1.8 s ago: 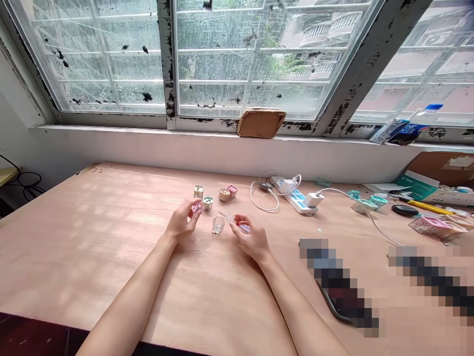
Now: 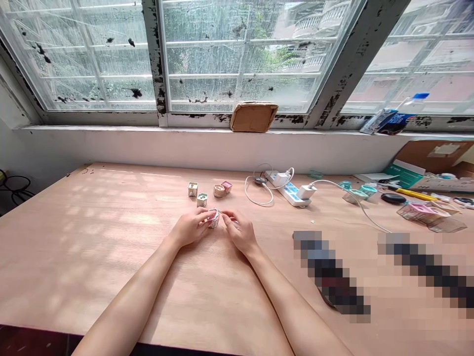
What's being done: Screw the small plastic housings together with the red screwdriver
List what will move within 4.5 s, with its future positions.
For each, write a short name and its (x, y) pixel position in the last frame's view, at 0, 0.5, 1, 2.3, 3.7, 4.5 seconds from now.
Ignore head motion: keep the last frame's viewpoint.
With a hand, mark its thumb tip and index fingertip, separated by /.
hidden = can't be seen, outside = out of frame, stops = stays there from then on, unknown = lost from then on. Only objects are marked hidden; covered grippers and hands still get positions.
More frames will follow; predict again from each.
red and purple screwdriver: (228, 220) (231, 217) (234, 217) (231, 203) (226, 201) (222, 201)
pink plastic insert: (212, 215) (206, 210) (189, 200) stops
clear plastic housing: (213, 222) (206, 216) (190, 206) stops
beige plastic insert: (218, 188) (218, 188) (218, 188) (218, 188) (225, 222) (214, 210)
clear plastic housing: (218, 194) (218, 194) (218, 194) (218, 194) (223, 229) (214, 216)
left hand: (210, 222)/(218, 213) (203, 217)/(207, 210) (184, 208)/(189, 196) (210, 227)/(211, 211) (223, 234)/(229, 229) (214, 220)/(216, 224)
right hand: (224, 215)/(220, 214) (230, 214)/(228, 211) (240, 220)/(241, 219) (234, 206)/(233, 206) (232, 202)/(231, 201) (223, 212)/(225, 206)

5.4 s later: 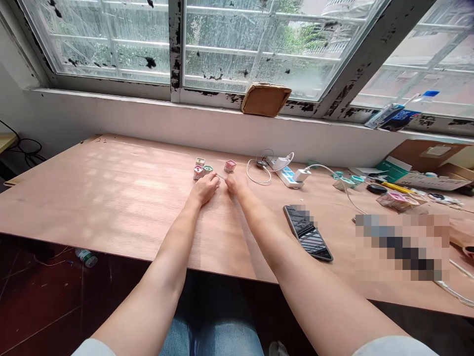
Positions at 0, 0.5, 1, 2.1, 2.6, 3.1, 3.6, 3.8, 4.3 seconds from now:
beige plastic insert: (217, 180) (217, 180) (216, 181) hidden (207, 185) (217, 193) (217, 190) (217, 189) (216, 184)
clear plastic housing: hidden hidden hidden hidden (210, 188) (217, 196) (219, 196) (219, 192) (219, 193)
left hand: (215, 185)/(218, 184) (217, 186)/(220, 180) (217, 185)/(219, 180) (215, 193)/(218, 176) (211, 192)/(211, 181) (219, 200)/(222, 188) (220, 191)/(223, 176) (224, 192)/(227, 181) (222, 186)/(219, 172)
right hand: (221, 188)/(222, 183) (224, 188)/(228, 185) (225, 182)/(227, 184) (215, 190)/(213, 187) (220, 187)/(221, 183) (225, 183)/(226, 178) (223, 185)/(225, 171) (220, 188)/(221, 173) (220, 188)/(226, 168)

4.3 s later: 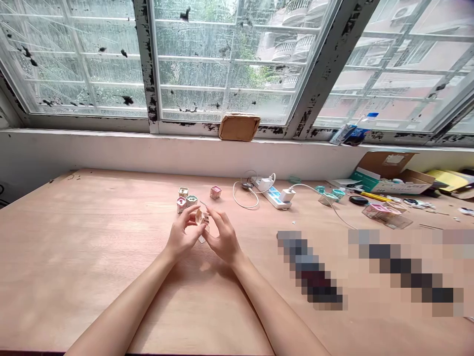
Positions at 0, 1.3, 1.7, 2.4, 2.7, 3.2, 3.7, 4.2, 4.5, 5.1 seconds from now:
red and purple screwdriver: (208, 209) (222, 214) (222, 214) (222, 217) stops
beige plastic insert: (201, 218) (189, 215) (193, 217) (192, 217) (192, 217) (193, 217) (195, 221) stops
left hand: (205, 224)/(201, 207) (194, 223)/(192, 211) (194, 224)/(195, 208) (195, 222)/(195, 209) (195, 222)/(196, 209) (195, 223)/(196, 209) (197, 226)/(200, 212) stops
right hand: (203, 225)/(206, 204) (219, 214)/(219, 214) (225, 213)/(223, 213) (228, 215)/(227, 217) (227, 216)/(226, 218) (227, 215)/(224, 218) (226, 215)/(227, 222) (230, 215)/(230, 215) (227, 217)/(228, 213) (227, 219)/(228, 213)

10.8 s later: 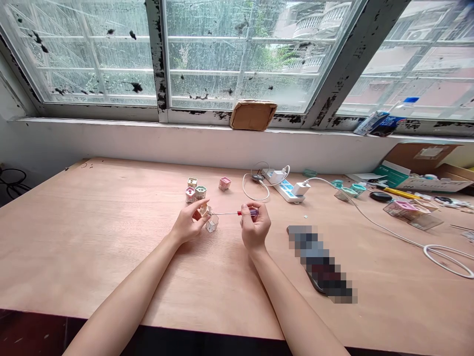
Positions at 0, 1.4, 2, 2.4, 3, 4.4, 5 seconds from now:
right hand: (243, 204)/(245, 208) (239, 204)/(240, 211) (237, 204)/(232, 215) (239, 200)/(236, 209) (240, 205)/(239, 201) (243, 208)/(243, 203) (242, 208)/(243, 202)

